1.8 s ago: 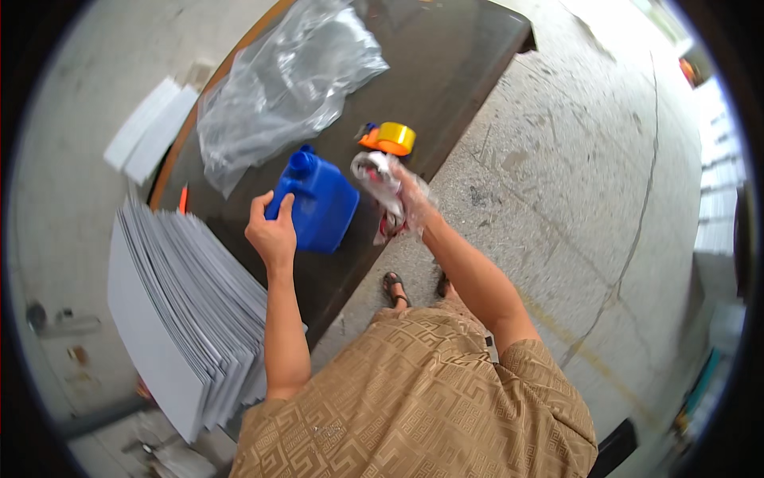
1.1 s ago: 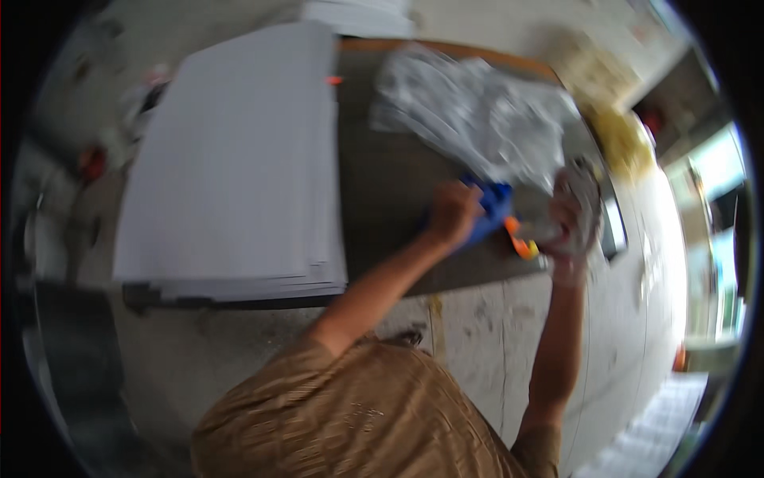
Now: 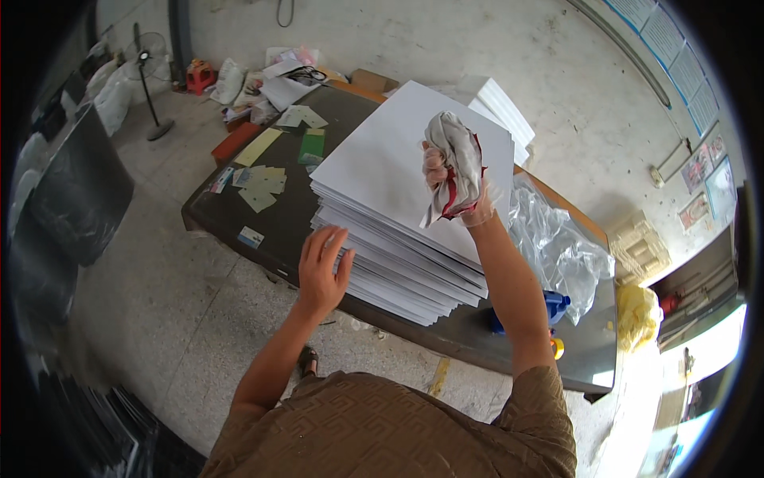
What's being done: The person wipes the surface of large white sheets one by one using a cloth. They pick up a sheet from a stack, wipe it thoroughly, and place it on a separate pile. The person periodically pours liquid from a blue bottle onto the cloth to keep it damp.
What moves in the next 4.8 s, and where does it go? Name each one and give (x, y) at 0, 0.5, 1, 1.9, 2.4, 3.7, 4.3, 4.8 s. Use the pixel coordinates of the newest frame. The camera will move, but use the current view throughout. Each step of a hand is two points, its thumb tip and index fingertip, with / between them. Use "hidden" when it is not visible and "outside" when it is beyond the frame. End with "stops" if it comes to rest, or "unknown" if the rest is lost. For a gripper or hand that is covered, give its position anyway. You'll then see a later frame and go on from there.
white and red cloth: (455, 165) (436, 167) (438, 163) (382, 166) (400, 140) (439, 106) (431, 198) (476, 124)
left hand: (351, 248)/(345, 230) (347, 205)/(344, 187) (346, 204)/(341, 188) (339, 206)/(333, 194) (342, 213)/(335, 201) (334, 224)/(325, 214) (329, 227)/(323, 213) (321, 217)/(315, 207)
right hand: (462, 128)/(427, 136) (442, 152)/(421, 146) (441, 142)/(424, 145) (375, 180)/(379, 144) (392, 147)/(403, 127) (432, 115)/(432, 106) (428, 216)/(425, 182) (467, 124)/(473, 118)

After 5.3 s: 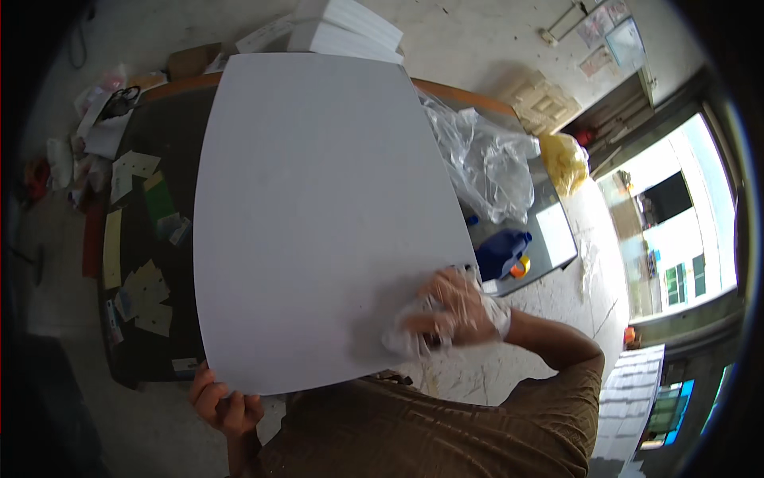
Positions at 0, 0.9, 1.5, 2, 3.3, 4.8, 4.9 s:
white and red cloth: (420, 325) (427, 252) (449, 193) (390, 143) (493, 247) (412, 94) (428, 92)
large white sheet: (325, 221) (360, 230) (356, 251) (366, 232) (396, 224) (316, 188) (331, 184)
stack of large white sheets: (328, 233) (328, 233) (328, 233) (341, 253) (405, 271) (320, 214) (332, 209)
left hand: (250, 396)/(237, 392) (224, 394)/(214, 389) (271, 405)/(225, 385) (407, 389)/(367, 344) (380, 399)/(350, 361) (214, 49)/(236, 68) (239, 45)/(253, 65)
right hand: (423, 331)/(399, 320) (434, 267)/(423, 238) (439, 202)/(444, 173) (388, 150)/(388, 122) (502, 238)/(487, 224) (408, 84)/(418, 88) (418, 82)/(424, 83)

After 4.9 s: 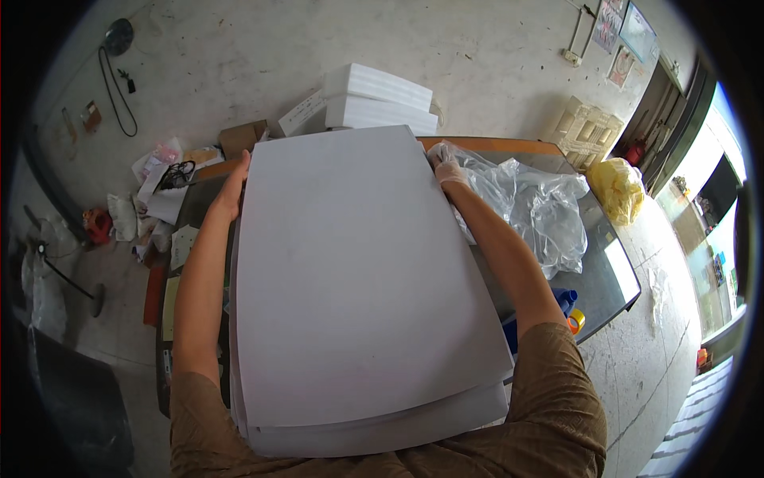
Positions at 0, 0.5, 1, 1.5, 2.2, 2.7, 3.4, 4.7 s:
white and red cloth: (442, 159) (527, 308) (516, 322) (495, 319) (503, 314) (542, 309) (342, 330) (256, 378)
large white sheet: (358, 269) (337, 293) (337, 293) (329, 284) (336, 274) (277, 248) (176, 331) (207, 363)
stack of large white sheets: (361, 293) (351, 316) (342, 352) stops
left hand: (247, 152)/(269, 165) (164, 382)/(206, 338) (198, 381)/(208, 371) (200, 358)/(210, 364) (202, 352)/(201, 356) (112, 356)/(117, 339) (164, 422)/(163, 413) (307, 450)/(281, 413)
right hand: (428, 151)/(436, 150) (536, 304)/(527, 301) (523, 307)/(537, 283) (490, 327)/(498, 303) (497, 318)/(502, 291) (570, 280)/(536, 264) (325, 334)/(331, 285) (270, 391)/(242, 358)

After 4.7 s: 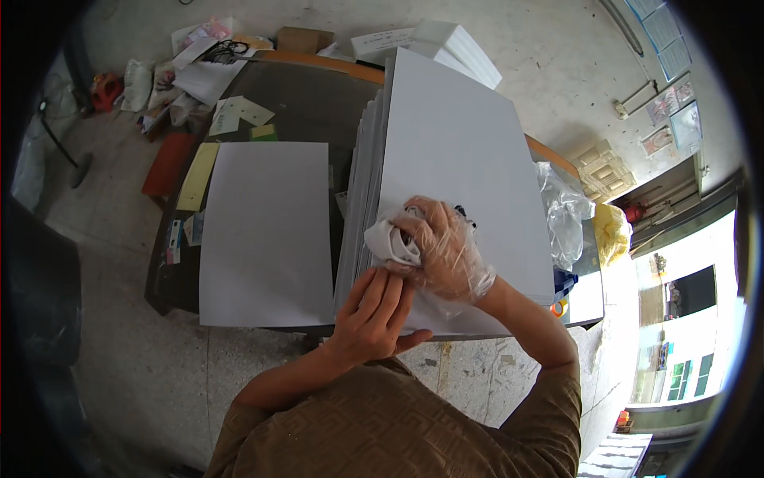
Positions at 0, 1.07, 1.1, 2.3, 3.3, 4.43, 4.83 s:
white and red cloth: (396, 241) (418, 157) (432, 190) (509, 276) (517, 251) (500, 213) (571, 265)
left hand: (429, 327)/(405, 285) (423, 335)/(391, 293) (423, 336)/(391, 293) (404, 345)/(371, 302) (479, 351)/(460, 312) (494, 337)/(480, 309) (507, 327)/(492, 291)
right hand: (398, 260)/(398, 215) (429, 168)/(422, 145) (437, 207)/(428, 179) (504, 292)/(501, 259) (513, 265)/(510, 231) (504, 231)/(498, 201) (570, 263)/(568, 247)

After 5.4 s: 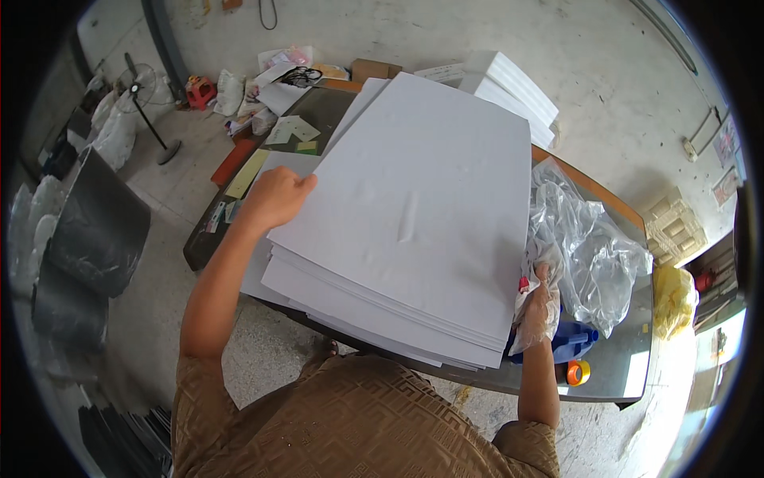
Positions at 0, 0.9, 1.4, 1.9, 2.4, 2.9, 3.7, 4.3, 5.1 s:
white and red cloth: (537, 287) (568, 294) (573, 335) (544, 330) (592, 357) (598, 310) (532, 194) (355, 204) (374, 135)
large white sheet: (412, 203) (197, 158) (288, 227) (298, 229) (292, 229) (261, 204) stops
stack of large white sheets: (400, 239) (400, 239) (400, 239) (400, 239) (400, 239) (400, 239) (418, 225) (416, 233) (416, 233)
left hand: (314, 178)/(288, 202) (127, 204)/(126, 194) (229, 254)/(229, 246) (239, 252)/(238, 248) (225, 238)/(227, 235) (256, 184)/(249, 186) (366, 83)/(380, 100) (328, 314)/(318, 274) (322, 314)/(325, 287)
right hand: (544, 264)/(529, 260) (585, 282)/(577, 275) (581, 313)/(593, 318) (540, 319)/(561, 314) (604, 342)/(598, 340) (620, 281)/(614, 278) (536, 178)/(544, 178) (350, 214)/(351, 166) (367, 141)/(371, 121)

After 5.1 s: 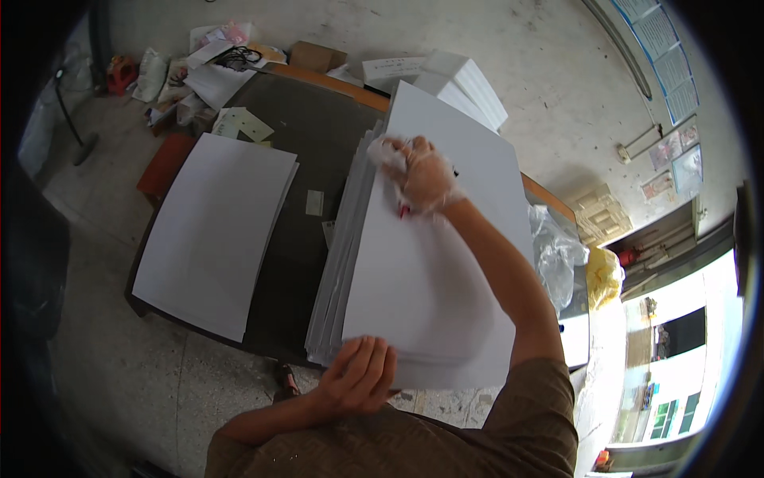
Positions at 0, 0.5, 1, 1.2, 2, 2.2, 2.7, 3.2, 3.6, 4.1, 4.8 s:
white and red cloth: (394, 161) (425, 99) (450, 359) (442, 288) (487, 275) (505, 346) (497, 296) (489, 130) (486, 165) (505, 284) (521, 225)
left hand: (399, 383)/(386, 353) (384, 372)/(395, 363) (386, 376)/(384, 345) (390, 381)/(380, 348) (396, 388)/(370, 340) (400, 377)/(377, 338) (391, 382)/(369, 340) (373, 378)/(356, 357) (376, 379)/(349, 348) (385, 388)/(362, 347) (381, 379)/(358, 346)
right hand: (387, 168)/(389, 142) (425, 105)/(428, 94) (446, 375)/(441, 341) (445, 300)/(438, 265) (481, 296)/(487, 266) (498, 360)/(496, 324) (487, 319)/(505, 279) (485, 135)/(495, 124) (483, 177)/(489, 166) (499, 299)/(508, 268) (516, 235)/(523, 225)

